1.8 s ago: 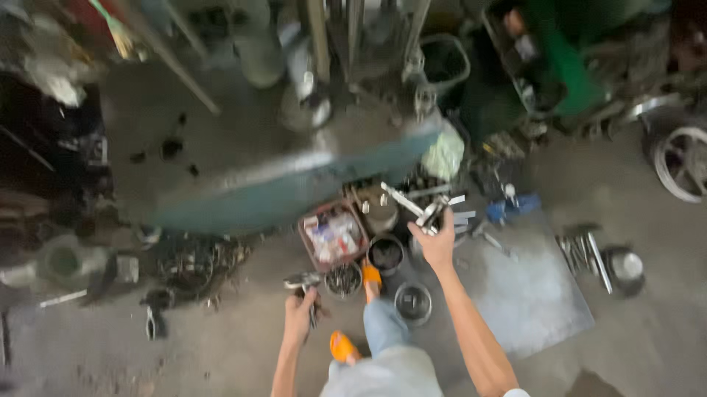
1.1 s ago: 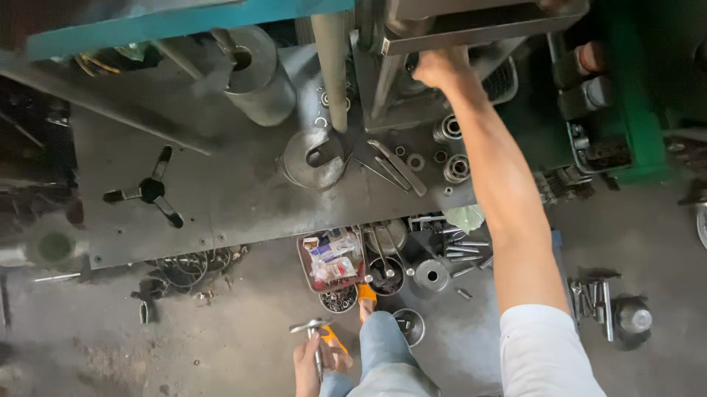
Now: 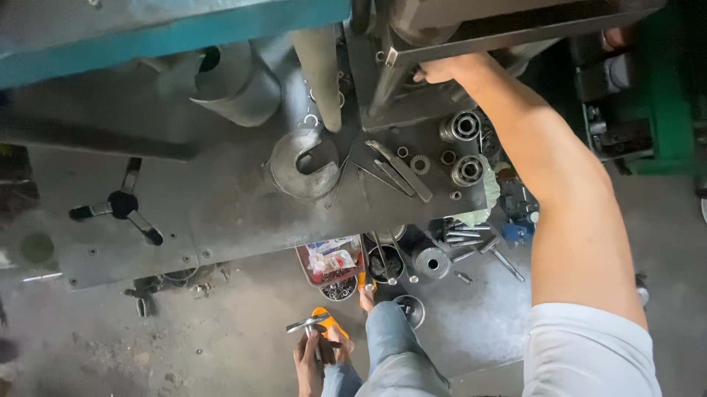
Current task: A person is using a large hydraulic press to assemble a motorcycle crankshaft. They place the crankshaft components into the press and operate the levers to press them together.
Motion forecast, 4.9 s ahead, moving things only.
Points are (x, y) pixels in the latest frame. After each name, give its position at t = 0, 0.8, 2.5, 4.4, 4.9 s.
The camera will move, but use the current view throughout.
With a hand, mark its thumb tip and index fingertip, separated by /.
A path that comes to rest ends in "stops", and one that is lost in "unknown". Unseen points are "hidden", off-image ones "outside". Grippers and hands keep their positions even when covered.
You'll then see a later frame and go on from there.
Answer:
crankshaft half with short shaft: (308, 325) (410, 308) hidden hidden hidden
press control lever with metal knob: (414, 279) (414, 279) (414, 279) (416, 242) (407, 243)
left hand: (314, 335)/(329, 338) (401, 318)/(383, 328) outside (391, 196)/(381, 186) (323, 266)/(310, 261)
right hand: (408, 81)/(423, 81) (433, 321)/(397, 283) outside (411, 255)/(409, 254) (401, 256)/(399, 253)

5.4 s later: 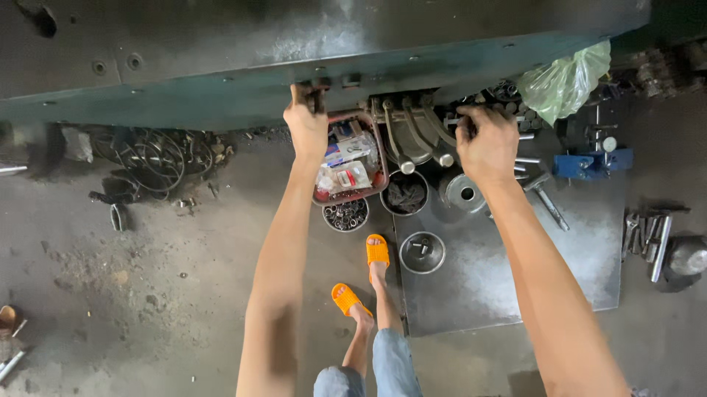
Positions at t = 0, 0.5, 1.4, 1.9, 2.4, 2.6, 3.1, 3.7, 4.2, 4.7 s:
press control lever with metal knob: (466, 126) (499, 155) (530, 126) (529, 121) stops
press control lever with metal knob: (408, 167) (406, 160) (422, 149) stops
left hand: (319, 97)/(311, 98) (435, 176)/(426, 141) (442, 172)/(437, 153) (443, 166)/(436, 154) (444, 167)/(434, 156) (445, 168)/(434, 157) (446, 169)/(440, 158) (446, 169)/(440, 156) (450, 170)/(444, 146) (446, 170)/(441, 157)
right hand: (466, 122)/(458, 116) (461, 129)/(458, 118) (466, 92)/(468, 82) stops

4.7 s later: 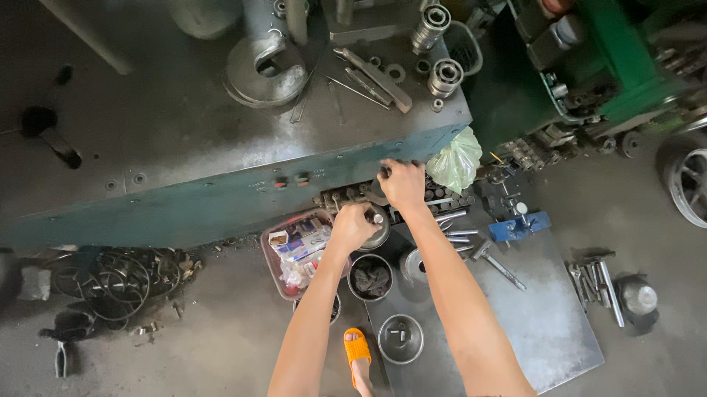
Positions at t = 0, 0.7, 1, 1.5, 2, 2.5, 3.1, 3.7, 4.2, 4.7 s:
press control lever with metal knob: (386, 171) (388, 171) (388, 171) (388, 173) (388, 175) (387, 172) (398, 227) (394, 234) stops
right hand: (383, 176)/(384, 170) (385, 175)/(388, 168) (385, 175)/(386, 170) (385, 176)/(387, 172) (384, 177)/(388, 174) (383, 175)/(388, 175) (380, 236)/(397, 221) (397, 243)/(398, 249) (401, 238)/(401, 246) (396, 237)/(400, 240)

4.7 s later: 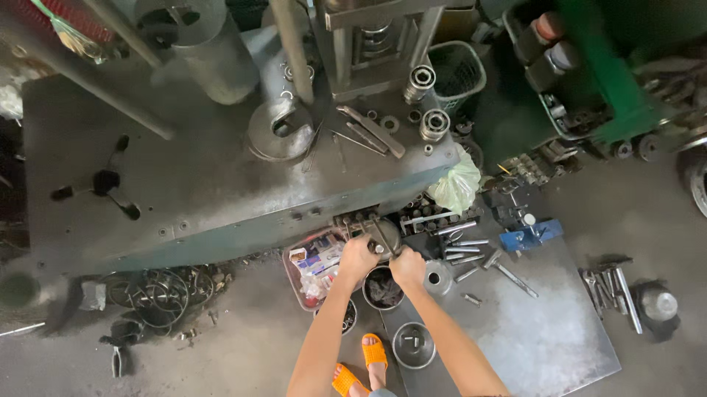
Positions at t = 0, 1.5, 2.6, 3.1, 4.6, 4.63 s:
press control lever with metal knob: (397, 258) (398, 255) (397, 252) (394, 236) (401, 244) (401, 244)
left hand: (383, 256)/(374, 252) (383, 259)/(376, 251) (381, 258)/(376, 253) (284, 225)/(305, 229) outside outside
right hand: (397, 261)/(401, 263) (396, 261)/(399, 271) (395, 257)/(399, 259) (383, 237)/(390, 231) (385, 52)/(383, 52) (384, 40)/(383, 39)

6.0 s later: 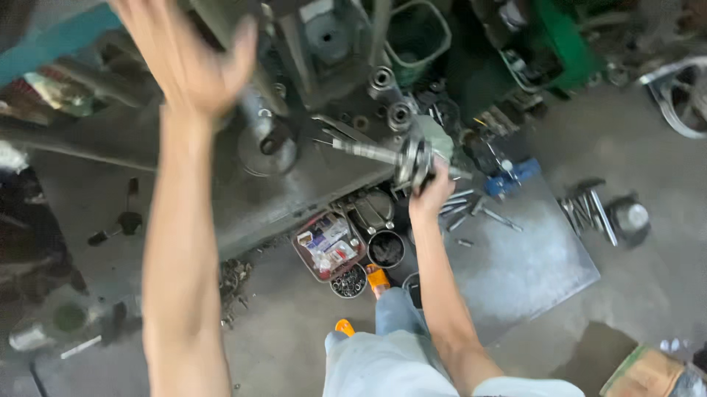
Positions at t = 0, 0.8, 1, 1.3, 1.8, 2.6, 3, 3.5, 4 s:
steel motorcycle crankshaft: (413, 163) outside outside outside outside outside outside outside outside
right hand: (435, 165)/(434, 177) outside outside outside outside outside outside outside outside

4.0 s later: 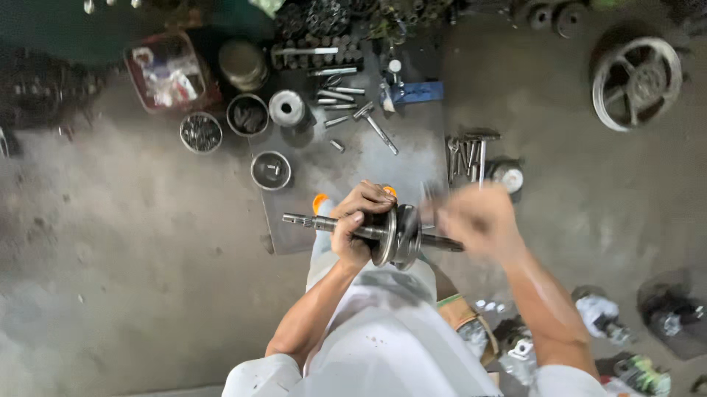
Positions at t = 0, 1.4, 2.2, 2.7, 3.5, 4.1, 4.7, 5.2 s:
steel motorcycle crankshaft: (394, 236) (276, 172) (289, 184) (299, 164) (301, 168) (300, 167) stops
steel vernier caliper: (304, 52) (304, 52) (297, 48) (309, 113) (304, 151) (305, 150) (296, 49) (301, 44)
left hand: (359, 224)/(388, 213) (272, 161)/(272, 154) (276, 190)/(281, 176) (278, 178)/(291, 158) (279, 179)/(294, 161) (278, 178)/(294, 162) stops
right hand: (436, 242)/(433, 247) (325, 77)/(325, 76) (324, 60)/(322, 54) (315, 115)/(310, 106) (309, 154)/(300, 150) (309, 154)/(300, 149) (302, 55)/(299, 47) (299, 49)/(297, 40)

